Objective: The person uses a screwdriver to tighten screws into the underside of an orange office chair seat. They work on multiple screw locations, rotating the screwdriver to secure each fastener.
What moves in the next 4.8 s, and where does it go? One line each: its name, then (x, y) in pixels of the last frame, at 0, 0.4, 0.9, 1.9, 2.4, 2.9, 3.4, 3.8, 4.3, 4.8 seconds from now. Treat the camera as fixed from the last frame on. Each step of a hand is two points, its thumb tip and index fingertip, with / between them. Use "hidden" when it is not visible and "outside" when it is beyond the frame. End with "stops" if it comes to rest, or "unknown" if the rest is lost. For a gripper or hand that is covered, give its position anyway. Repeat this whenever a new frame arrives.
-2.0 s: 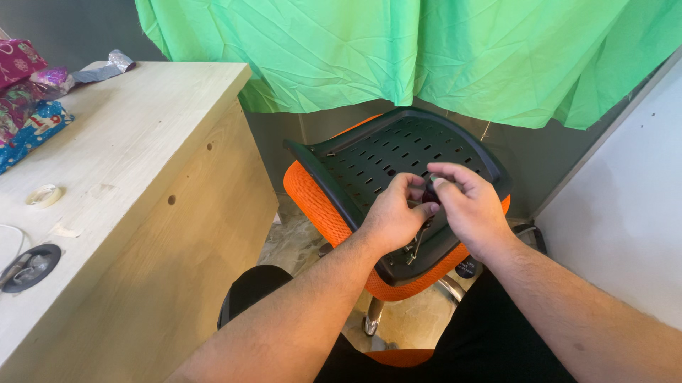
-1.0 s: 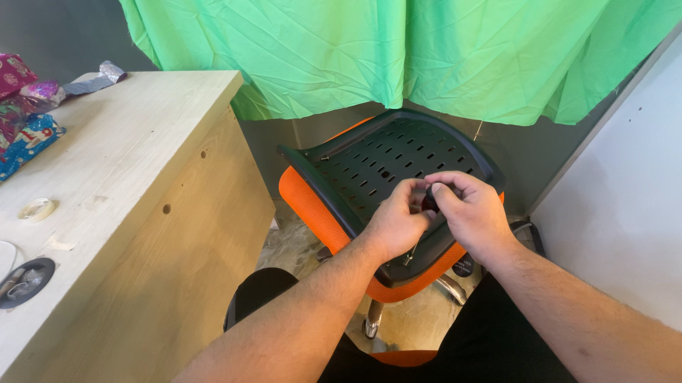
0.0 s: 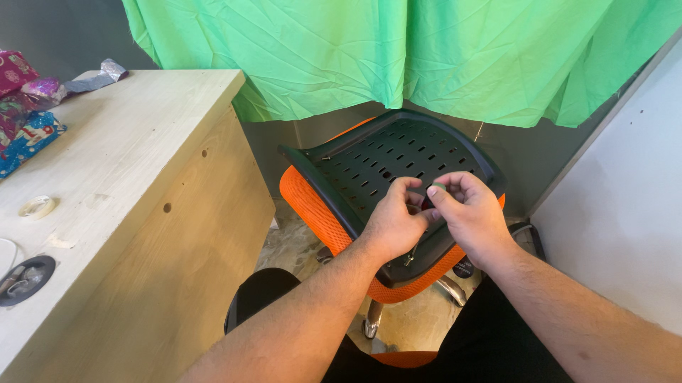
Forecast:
left hand: (437, 216)/(415, 184) (435, 211)/(428, 185) (433, 214)/(419, 182) (438, 214)/(418, 182) (432, 209)/(425, 190) (435, 218)/(420, 203) (437, 216)/(423, 199) (431, 213)/(422, 204) (434, 217)/(417, 202) (437, 215)/(427, 202)

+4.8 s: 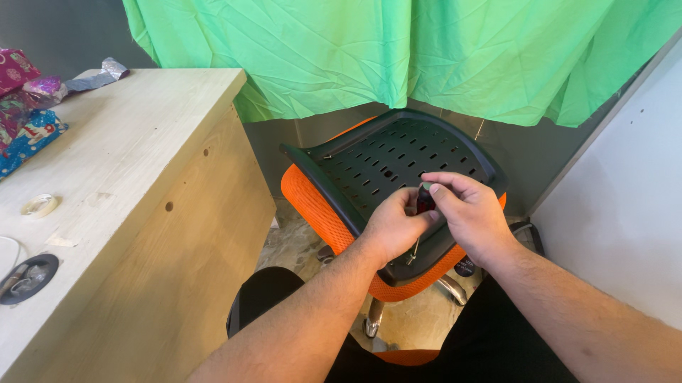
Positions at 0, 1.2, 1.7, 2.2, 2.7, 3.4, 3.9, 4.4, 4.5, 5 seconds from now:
left hand: (438, 214)/(428, 201) (437, 218)/(419, 201) (434, 212)/(429, 205) (432, 213)/(416, 193) (434, 214)/(412, 185) (430, 209)/(423, 189) (431, 214)/(421, 204) (431, 211)/(432, 204) (434, 219)/(423, 204) (437, 215)/(437, 203)

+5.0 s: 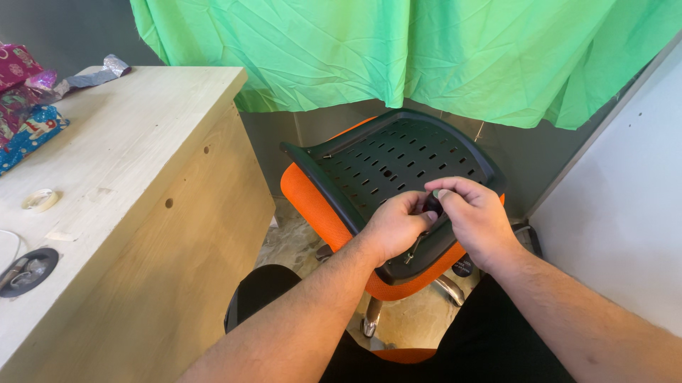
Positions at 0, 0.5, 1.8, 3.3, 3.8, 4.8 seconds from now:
left hand: (437, 216)/(437, 204) (440, 219)/(430, 206) (434, 213)/(432, 199) (397, 263)/(401, 238) (390, 254)/(404, 234) (433, 215)/(421, 193)
right hand: (440, 194)/(428, 190) (429, 199)/(434, 194) (437, 193)/(426, 184) (423, 223)/(428, 206) (426, 219)/(430, 202) (433, 187)/(434, 185)

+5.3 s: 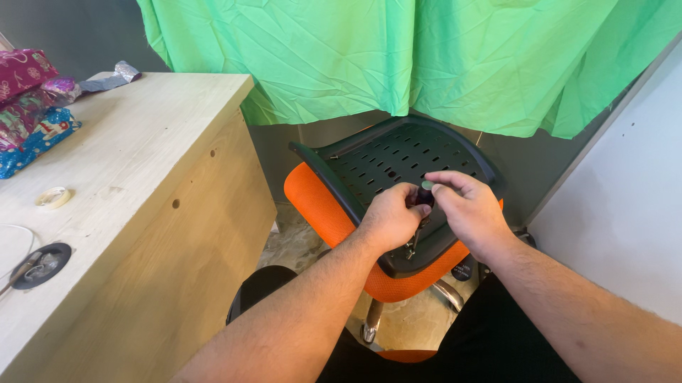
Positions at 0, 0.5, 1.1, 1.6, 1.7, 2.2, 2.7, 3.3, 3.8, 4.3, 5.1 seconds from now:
left hand: (431, 209)/(425, 196) (434, 218)/(422, 207) (435, 217)/(424, 207) (436, 218)/(424, 205) (434, 216)/(427, 206) (441, 220)/(428, 202) (438, 220)/(428, 206) (436, 219)/(428, 207) (434, 217)/(426, 205) (435, 222)/(420, 210) (438, 222)/(427, 204)
right hand: (435, 188)/(427, 179) (425, 194)/(430, 187) (428, 199)/(433, 189) (426, 197)/(431, 190) (430, 196)/(429, 182) (426, 201)/(425, 189) (432, 196)/(426, 183) (433, 196)/(425, 184) (428, 198)/(425, 181) (422, 199)/(426, 190) (429, 198)/(425, 191)

